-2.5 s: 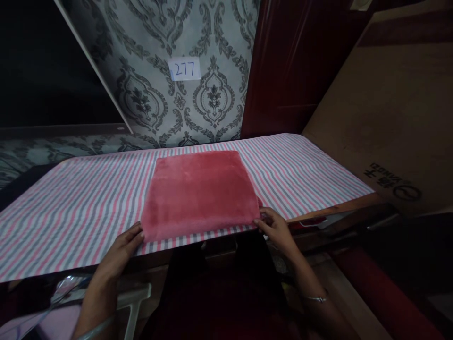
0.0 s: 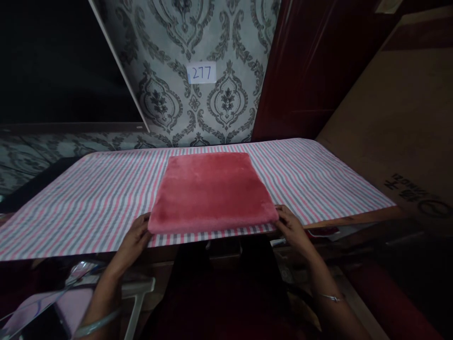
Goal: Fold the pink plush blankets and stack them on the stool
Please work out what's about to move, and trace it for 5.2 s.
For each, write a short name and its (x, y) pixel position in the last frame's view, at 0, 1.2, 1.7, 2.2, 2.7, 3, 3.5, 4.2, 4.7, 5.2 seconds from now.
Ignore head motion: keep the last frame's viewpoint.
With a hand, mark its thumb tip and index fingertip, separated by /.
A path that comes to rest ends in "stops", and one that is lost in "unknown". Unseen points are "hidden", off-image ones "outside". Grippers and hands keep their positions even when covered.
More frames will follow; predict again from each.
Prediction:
left hand: (155, 229)/(161, 224) (194, 183)/(188, 172) (193, 183)/(187, 172) (193, 183)/(187, 171) (213, 187)/(208, 172) (224, 206)/(220, 186) (224, 210)/(222, 192) (201, 199)/(199, 185) (194, 203)/(188, 188) (183, 202)/(181, 189)
right hand: (269, 217)/(264, 216) (223, 177)/(224, 167) (223, 177)/(224, 167) (220, 207)/(215, 190) (216, 166)/(207, 160) (208, 174)/(204, 165) stops

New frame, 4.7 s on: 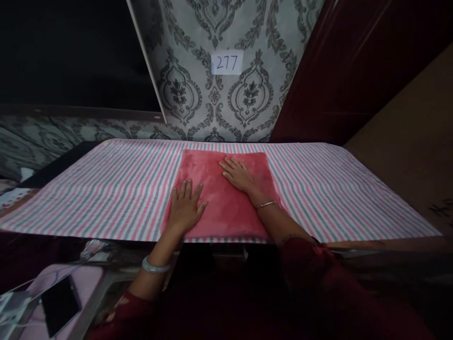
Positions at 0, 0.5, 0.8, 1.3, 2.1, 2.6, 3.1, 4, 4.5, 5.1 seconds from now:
left hand: (205, 201)/(200, 184) (194, 199)/(193, 185) (226, 168)/(232, 161) (227, 172)/(232, 163) (228, 172)/(232, 164) (230, 174)/(232, 162) (238, 246)/(246, 219) (215, 206)/(210, 186) (194, 203)/(191, 190) (206, 170)/(199, 160)
right hand: (222, 172)/(219, 163) (221, 173)/(217, 163) (222, 197)/(217, 180) (235, 233)/(222, 219) (240, 219)/(231, 198) (248, 183)/(239, 170) (230, 184)/(225, 172) (230, 184)/(225, 172) (230, 183)/(224, 171) (239, 174)/(240, 164)

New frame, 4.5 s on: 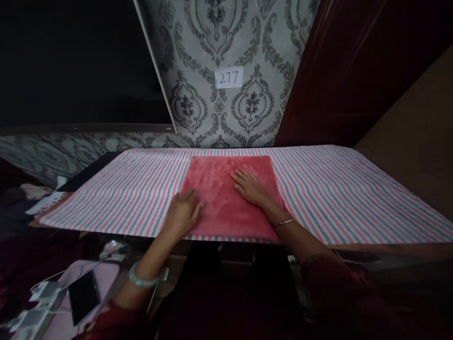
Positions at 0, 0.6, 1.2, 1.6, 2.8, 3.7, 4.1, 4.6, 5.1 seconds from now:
pink plush blanket: (230, 196) (228, 197) (228, 197) (228, 198) (229, 199) (224, 197) (227, 196) (226, 165) (231, 185)
left hand: (201, 204)/(199, 193) (213, 174)/(207, 165) (211, 173)/(206, 164) (211, 173)/(206, 165) (218, 169)/(214, 161) (207, 168)/(203, 162) (198, 166)/(196, 170) (187, 138)/(185, 134) (176, 191)/(177, 192)
right hand: (235, 185)/(230, 175) (244, 178)/(245, 168) (244, 163)/(246, 157) (246, 166)/(250, 160) (226, 170)/(226, 162) (244, 168)/(246, 160) (264, 169)/(266, 168) (270, 145)/(270, 142) (282, 197)/(277, 196)

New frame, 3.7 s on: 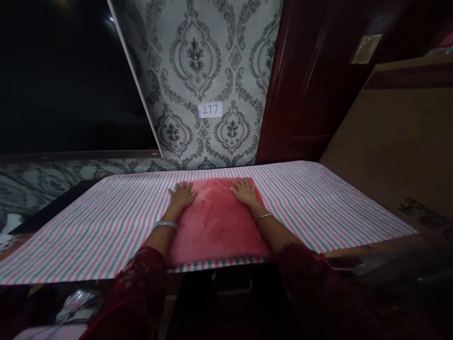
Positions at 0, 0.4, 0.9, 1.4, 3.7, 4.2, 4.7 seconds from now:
pink plush blanket: (216, 219) (219, 218) (216, 187) (222, 206) stops
left hand: (196, 191)/(192, 184) (187, 189)/(185, 193) (177, 164)/(174, 160) (166, 218)/(167, 219) unknown
right hand: (233, 188)/(233, 179) (251, 187)/(253, 186) (254, 166)/(253, 163) (270, 213)/(265, 212) (268, 213)/(269, 216) (259, 193)/(258, 194) (259, 187)/(257, 190)

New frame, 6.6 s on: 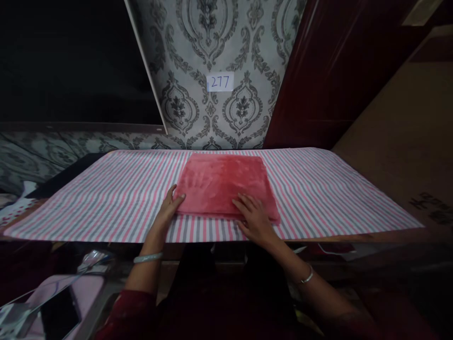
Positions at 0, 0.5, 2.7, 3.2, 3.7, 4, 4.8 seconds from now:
right hand: (237, 218)/(232, 201) (214, 211)/(206, 187) unknown

